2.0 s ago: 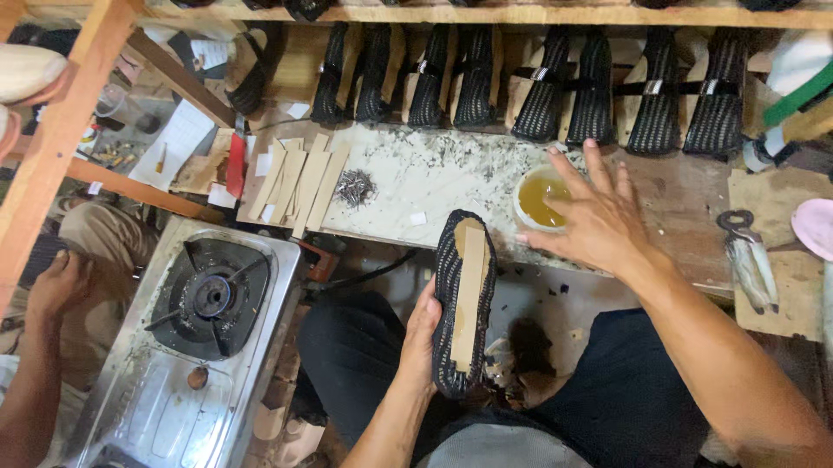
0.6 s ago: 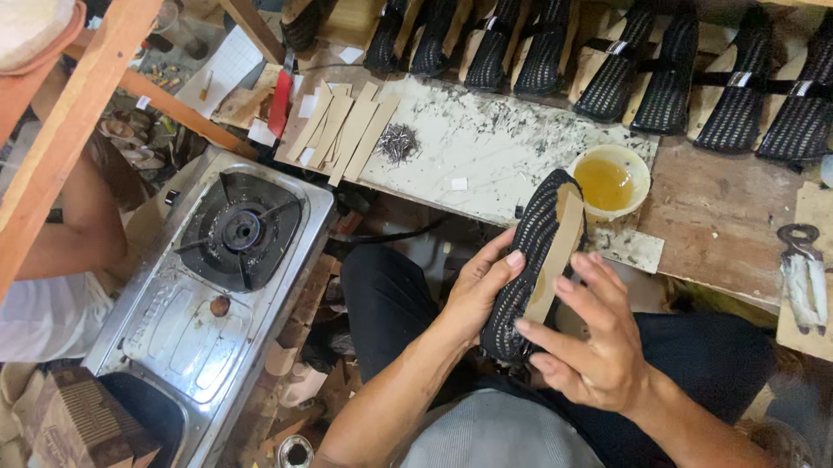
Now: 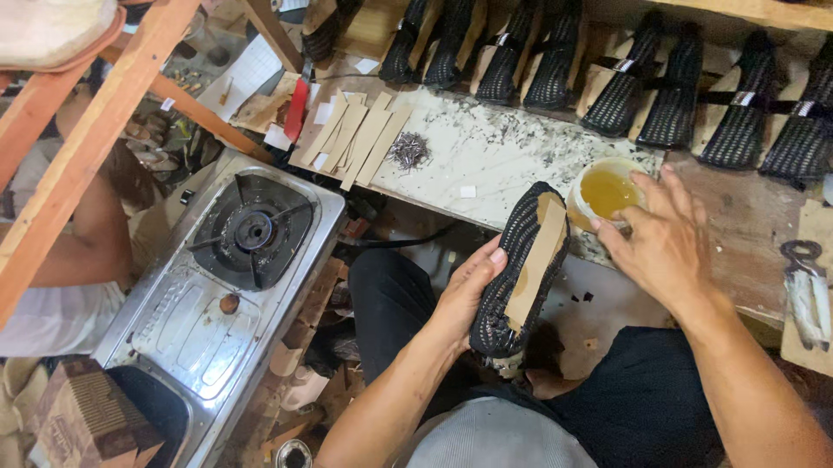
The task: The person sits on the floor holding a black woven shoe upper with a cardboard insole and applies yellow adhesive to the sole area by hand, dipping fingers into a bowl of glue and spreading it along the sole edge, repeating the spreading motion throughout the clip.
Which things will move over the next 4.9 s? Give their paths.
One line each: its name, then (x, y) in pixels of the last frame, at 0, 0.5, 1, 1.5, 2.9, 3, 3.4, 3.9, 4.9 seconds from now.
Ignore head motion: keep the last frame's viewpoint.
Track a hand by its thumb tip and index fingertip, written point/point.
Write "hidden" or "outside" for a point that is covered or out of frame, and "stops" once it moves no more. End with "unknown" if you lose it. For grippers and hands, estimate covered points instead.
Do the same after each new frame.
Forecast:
black woven shoe with cardboard insole: (521, 270) (520, 264) (528, 275) (519, 270) (492, 278) (484, 283) (474, 300) (513, 317) (505, 314)
left hand: (501, 253)/(520, 230) (503, 250)/(519, 229) (506, 255)/(535, 246) (501, 251)/(525, 235) (469, 272)/(479, 239) (462, 276)/(473, 238) (449, 262)/(480, 247) (502, 276)/(529, 256) (499, 281)/(518, 255)
right hand: (598, 231)/(618, 223) (516, 353)/(501, 318) (513, 357)/(500, 331) (520, 364)/(509, 333) (570, 265)/(576, 242) (575, 238)/(594, 209) (597, 223)/(609, 226) (536, 311)/(533, 258) (524, 343)/(509, 318)

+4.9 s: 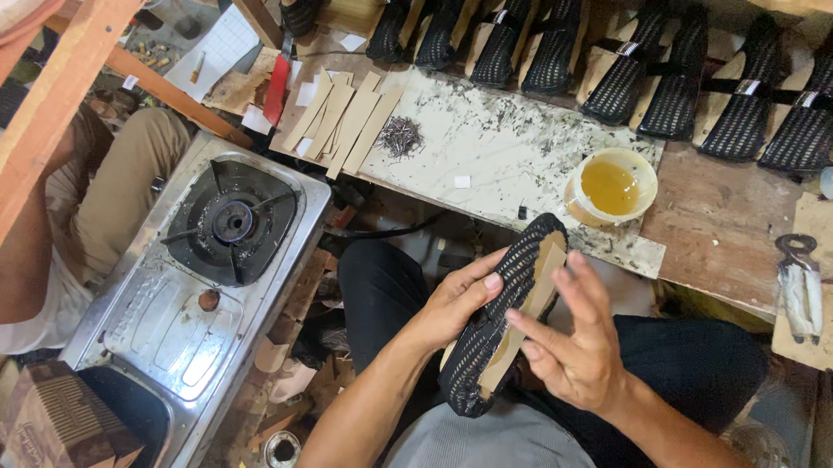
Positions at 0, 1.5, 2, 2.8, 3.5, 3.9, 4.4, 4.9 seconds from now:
black woven shoe with cardboard insole: (504, 315) (499, 320) (502, 321) (465, 290) (506, 314) (505, 316) (509, 316) (474, 270)
left hand: (498, 280)/(517, 252) (495, 273)/(520, 248) (503, 282)/(522, 249) (445, 241)/(479, 232) (494, 287)/(508, 241) (500, 291)/(511, 245) (506, 295)/(515, 246) (428, 240)/(456, 223)
right hand: (526, 348)/(510, 322) (529, 314)/(524, 266) (546, 304)/(532, 281) (584, 213)/(607, 186) (539, 278)/(535, 230) (539, 281)/(533, 248) (561, 266)/(554, 236) (567, 306)/(546, 270)

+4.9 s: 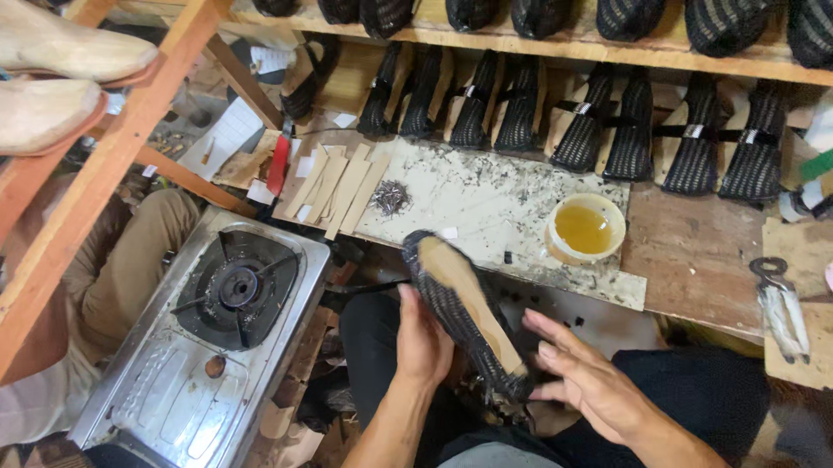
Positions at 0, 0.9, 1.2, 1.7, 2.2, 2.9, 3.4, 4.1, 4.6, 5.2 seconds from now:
black woven shoe with cardboard insole: (465, 313) (478, 314) (502, 299) (512, 307) (508, 304) (474, 321) (488, 317) (506, 318) (495, 329) (475, 332)
left hand: (419, 289)/(444, 271) (433, 309)/(464, 271) (461, 290)/(482, 261) (474, 288)/(501, 269) (476, 295)/(492, 267) (430, 315)/(458, 277) (459, 303)/(469, 282) (480, 314)/(487, 286) (463, 333)/(473, 297) (442, 332)/(459, 293)
right hand: (551, 340)/(532, 308) (572, 258)/(588, 266) (505, 401)/(492, 357) (503, 402)/(484, 370) (510, 404)/(494, 375) (557, 260)/(578, 225) (549, 321)/(540, 317) (505, 396)/(489, 373) (536, 344)/(529, 322) (576, 252)/(590, 259)

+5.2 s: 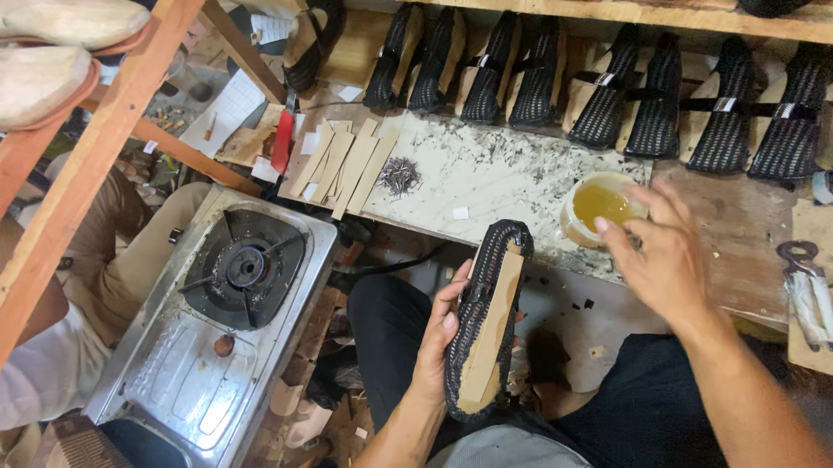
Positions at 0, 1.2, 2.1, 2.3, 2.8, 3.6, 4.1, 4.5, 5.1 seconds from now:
black woven shoe with cardboard insole: (487, 319) (517, 323) (493, 316) (494, 312) (516, 310) (504, 312) (483, 335) (474, 343) (484, 336)
left hand: (452, 319)/(470, 278) (486, 321)/(500, 286) (462, 296)/(480, 273) (466, 293)/(481, 273) (486, 292)/(500, 272) (469, 293)/(492, 274) (437, 318)/(478, 282) (439, 337)/(464, 289) (456, 327)/(474, 289)
right hand: (595, 235)/(609, 243) (519, 358)/(508, 327) (584, 225)/(601, 219) (582, 240)/(591, 255) (510, 400)/(493, 370) (523, 435)/(504, 397) (588, 274)/(586, 249) (592, 237)/(604, 223) (596, 247)/(597, 261)

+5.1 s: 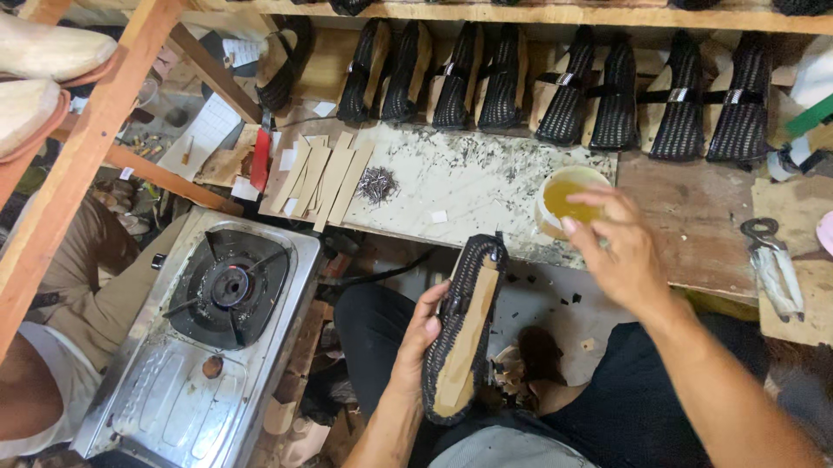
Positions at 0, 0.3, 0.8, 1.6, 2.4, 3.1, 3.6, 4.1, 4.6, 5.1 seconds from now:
black woven shoe with cardboard insole: (463, 329) (483, 331) (479, 328) (482, 334) (460, 340) (473, 335) (464, 309) (487, 357) (465, 322) (468, 311)
left hand: (435, 322)/(452, 285) (457, 323)/(473, 288) (455, 324)/(469, 286) (460, 340)/(470, 296) (429, 327)/(459, 289) (437, 321)/(463, 287) (424, 323)/(425, 252) (423, 340)/(493, 316) (433, 336)/(458, 285) (437, 322)/(459, 278)
right hand: (563, 234)/(567, 249) (503, 326)/(500, 269) (496, 333)/(486, 300) (521, 302)/(514, 273) (556, 248)/(569, 235) (489, 375)/(472, 334) (510, 388)/(500, 320) (549, 273)/(544, 232) (558, 247)/(567, 247) (519, 285)/(527, 264)

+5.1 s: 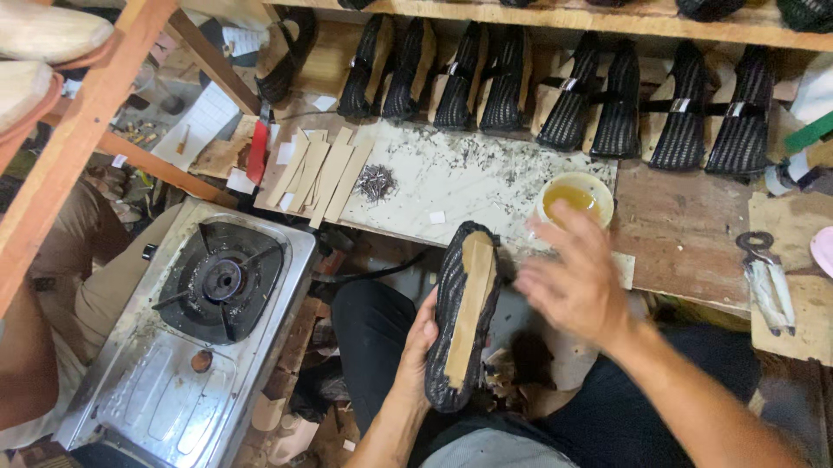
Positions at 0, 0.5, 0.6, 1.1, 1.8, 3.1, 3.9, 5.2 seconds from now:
black woven shoe with cardboard insole: (462, 316) (461, 336) (473, 339) (471, 324) (476, 340) (480, 315) (471, 325) (309, 49)
left hand: (431, 326)/(454, 282) (428, 346)/(451, 297) (438, 348)/(462, 299) (436, 333)/(462, 289) (447, 358)/(462, 300) (450, 323)/(465, 278) (431, 318)/(452, 287) (279, 64)/(282, 56)
right hand: (514, 291)/(523, 271) (548, 259)/(545, 260) (531, 290)/(512, 282) (493, 356)/(484, 322) (558, 249)/(564, 254) (516, 305)/(502, 272) (578, 272)/(547, 238) (670, 200)/(715, 187)

